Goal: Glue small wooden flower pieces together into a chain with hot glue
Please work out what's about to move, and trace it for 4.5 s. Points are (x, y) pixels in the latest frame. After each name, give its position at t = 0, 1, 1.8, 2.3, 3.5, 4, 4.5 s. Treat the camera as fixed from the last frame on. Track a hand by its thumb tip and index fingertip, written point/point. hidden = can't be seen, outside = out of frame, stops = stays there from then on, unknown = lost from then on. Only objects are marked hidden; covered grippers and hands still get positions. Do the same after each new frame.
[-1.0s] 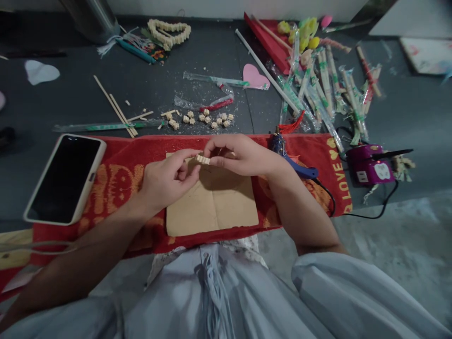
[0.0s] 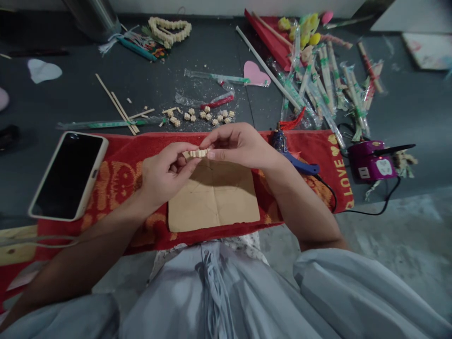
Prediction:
chain of wooden flower pieces: (197, 153) (201, 158) (208, 169) stops
left hand: (195, 157)/(195, 151) (195, 163)/(197, 150) (202, 173)/(205, 166) (205, 175)/(203, 169) (204, 174)/(205, 164) (210, 171)/(205, 167) (205, 171)/(203, 167)
right hand: (201, 159)/(197, 152) (206, 165)/(207, 156) (221, 170)/(216, 171) (219, 171)/(221, 174) (221, 167)/(215, 173) (221, 170)/(215, 172) (224, 164)/(217, 171)

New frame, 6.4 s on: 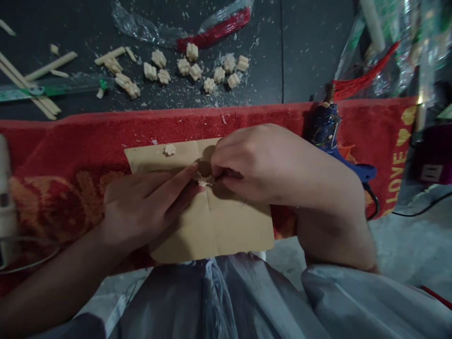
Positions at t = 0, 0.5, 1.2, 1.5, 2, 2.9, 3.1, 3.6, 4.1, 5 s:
left hand: (185, 181)/(200, 170) (187, 183)/(197, 166) (188, 184)/(198, 166) (192, 185)/(196, 168) (187, 182)/(198, 165) (192, 181)/(194, 167) (195, 181)/(196, 166) (196, 181)/(197, 163) (172, 175)/(186, 160) (174, 154)/(175, 147)
right hand: (224, 172)/(222, 181) (218, 170)/(222, 180) (219, 170)/(213, 176) (220, 167)/(216, 175) (222, 166)/(216, 176) (222, 169)/(219, 177) (223, 169)/(217, 183) (220, 173)/(204, 188) (220, 172)/(206, 188) (217, 175)/(203, 185)

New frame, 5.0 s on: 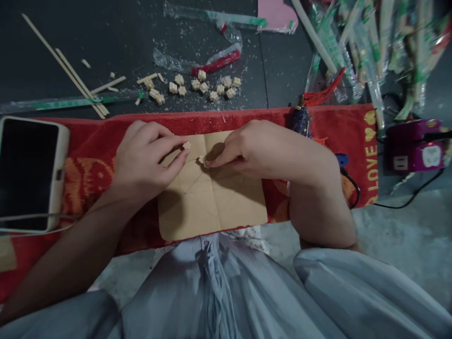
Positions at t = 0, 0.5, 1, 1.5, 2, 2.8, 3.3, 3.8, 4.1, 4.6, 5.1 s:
single wooden flower piece: (186, 146) (194, 159) (195, 159) (195, 160) (196, 161) (195, 161) (196, 161) (196, 161) (196, 161) (196, 161) (193, 159)
left hand: (186, 146)/(186, 143) (193, 159)/(195, 159) (194, 160)/(193, 162) (196, 162)/(195, 162) (198, 162)/(193, 163) (197, 161)/(194, 163) (197, 162)/(194, 162) (199, 161)/(192, 160) (198, 160)/(192, 161) (195, 162)/(192, 160) (193, 159)/(190, 158)

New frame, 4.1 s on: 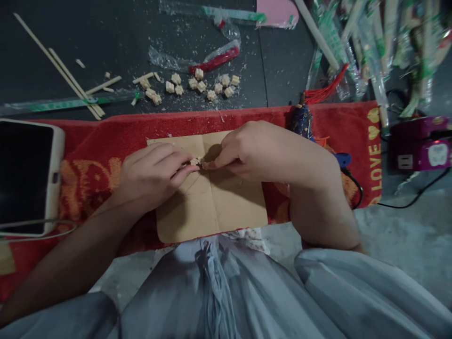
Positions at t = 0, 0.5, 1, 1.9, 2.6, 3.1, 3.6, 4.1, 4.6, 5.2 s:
single wooden flower piece: (194, 162) (195, 161) (191, 160) (190, 158) (191, 155) (192, 152) (192, 150) (192, 151) (192, 151) (188, 156)
blue hot glue gun: (302, 127) (302, 127) (302, 127) (302, 127) (302, 127) (299, 145) (320, 141) (359, 132) outside hidden
left hand: (197, 161)/(191, 162) (194, 163)/(191, 161) (191, 160)/(188, 159) (189, 158)/(187, 158) (187, 158)/(187, 153) (190, 157)/(187, 151) (192, 153)/(189, 151) (192, 154)/(188, 152) (192, 155)/(189, 153) (183, 157)/(182, 149)
right hand: (223, 161)/(212, 175) (222, 161)/(212, 174) (223, 158)/(207, 170) (233, 129)/(229, 139) (312, 152)/(306, 137) (308, 151)/(307, 134) (317, 152)/(312, 137) (328, 145)/(323, 127) (358, 139)/(356, 152) (273, 210)/(261, 193)

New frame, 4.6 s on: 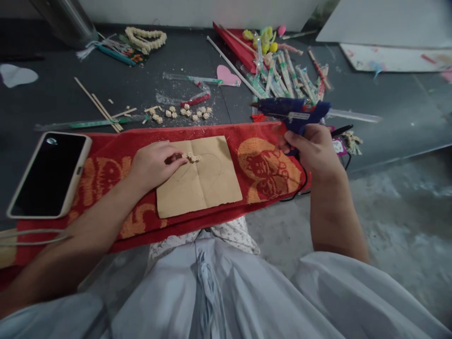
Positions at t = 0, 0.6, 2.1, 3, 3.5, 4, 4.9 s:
blue hot glue gun: (293, 112) (227, 141) (224, 145) (225, 145) (226, 146) (274, 142) (274, 141)
left hand: (185, 157)/(182, 158) (180, 148)/(177, 151) (180, 148)/(179, 152) (181, 151)/(181, 155) stops
right hand: (276, 132)/(285, 143) (230, 159)/(232, 171) (228, 163)/(234, 175) (230, 163)/(235, 175) (232, 164)/(236, 177) (269, 161)/(270, 145) (210, 164)/(211, 163)

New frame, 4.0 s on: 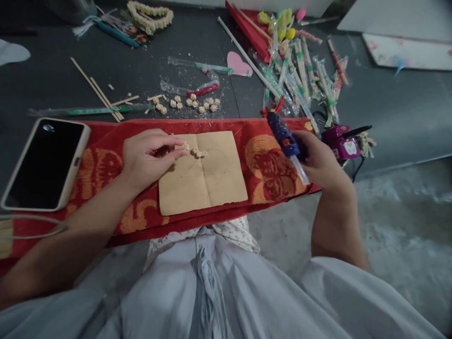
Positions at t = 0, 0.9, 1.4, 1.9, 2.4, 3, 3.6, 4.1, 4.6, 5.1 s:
single wooden flower piece: (185, 147) (186, 146) (188, 152) (190, 155) stops
left hand: (188, 144)/(185, 147) (187, 145)/(185, 149) (190, 149)/(189, 155) (195, 152)/(190, 157) (190, 151)/(190, 154) (191, 149)/(190, 155) (190, 149)/(189, 157) (189, 148)/(190, 158) (192, 149)/(190, 157) (196, 155)/(190, 159)
right hand: (277, 160)/(280, 143) (216, 160)/(216, 159) (202, 159)/(203, 157) (202, 160)/(198, 157) (204, 156)/(191, 158) (201, 156)/(192, 160) (202, 157)/(197, 161) (201, 156)/(196, 161) (200, 158)/(194, 161) (208, 158)/(209, 161)

